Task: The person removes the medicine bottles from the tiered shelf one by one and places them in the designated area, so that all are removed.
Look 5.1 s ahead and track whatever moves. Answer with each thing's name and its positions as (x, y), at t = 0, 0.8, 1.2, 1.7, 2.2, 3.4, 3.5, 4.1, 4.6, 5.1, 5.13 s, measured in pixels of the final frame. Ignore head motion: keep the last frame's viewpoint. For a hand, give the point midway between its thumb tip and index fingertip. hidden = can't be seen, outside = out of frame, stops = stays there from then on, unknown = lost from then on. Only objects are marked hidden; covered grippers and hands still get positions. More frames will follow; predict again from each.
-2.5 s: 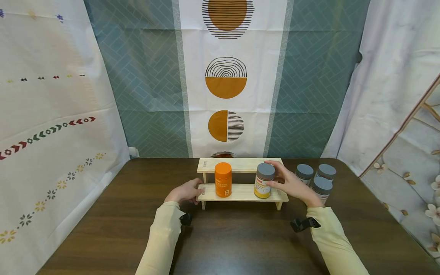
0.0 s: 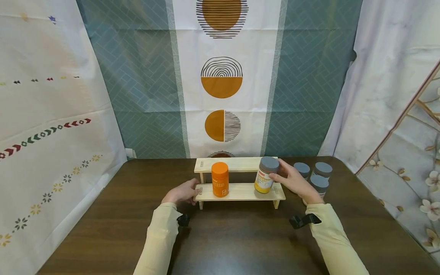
white and yellow medicine bottle with gray cap: (266, 176) (276, 175) (284, 173) (297, 168) (313, 163) (337, 161) (340, 162) (346, 171) (345, 178) (337, 189) (336, 189)
right hand: (266, 167) (276, 168) (286, 165) (301, 160) (316, 154) (344, 157) (346, 158) (355, 166) (352, 174) (343, 182) (342, 182)

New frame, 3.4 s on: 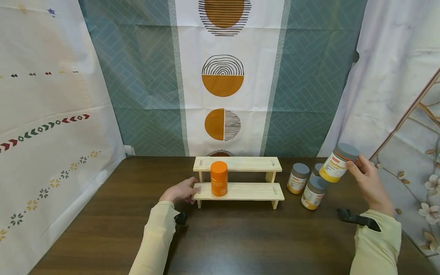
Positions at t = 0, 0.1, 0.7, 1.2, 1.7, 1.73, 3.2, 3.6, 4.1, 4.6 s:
white and yellow medicine bottle with gray cap: (338, 163) (341, 164) (347, 173) (346, 180) (337, 190) (336, 191) (332, 193) stops
right hand: (344, 159) (346, 160) (355, 168) (352, 175) (343, 184) (342, 184) (336, 186) (339, 177) (330, 165) (309, 160)

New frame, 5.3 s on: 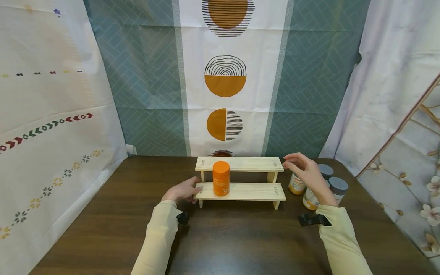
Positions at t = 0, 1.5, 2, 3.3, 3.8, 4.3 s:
orange medicine bottle: (221, 179) (221, 179) (221, 179) (231, 178) (247, 172) (267, 175)
right hand: (283, 161) (227, 180) (220, 176) (229, 175) (246, 169) (267, 173)

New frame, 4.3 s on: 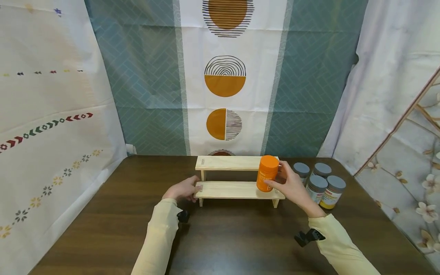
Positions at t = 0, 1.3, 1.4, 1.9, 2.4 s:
orange medicine bottle: (267, 173) (301, 205) stops
right hand: (267, 172) (299, 204) stops

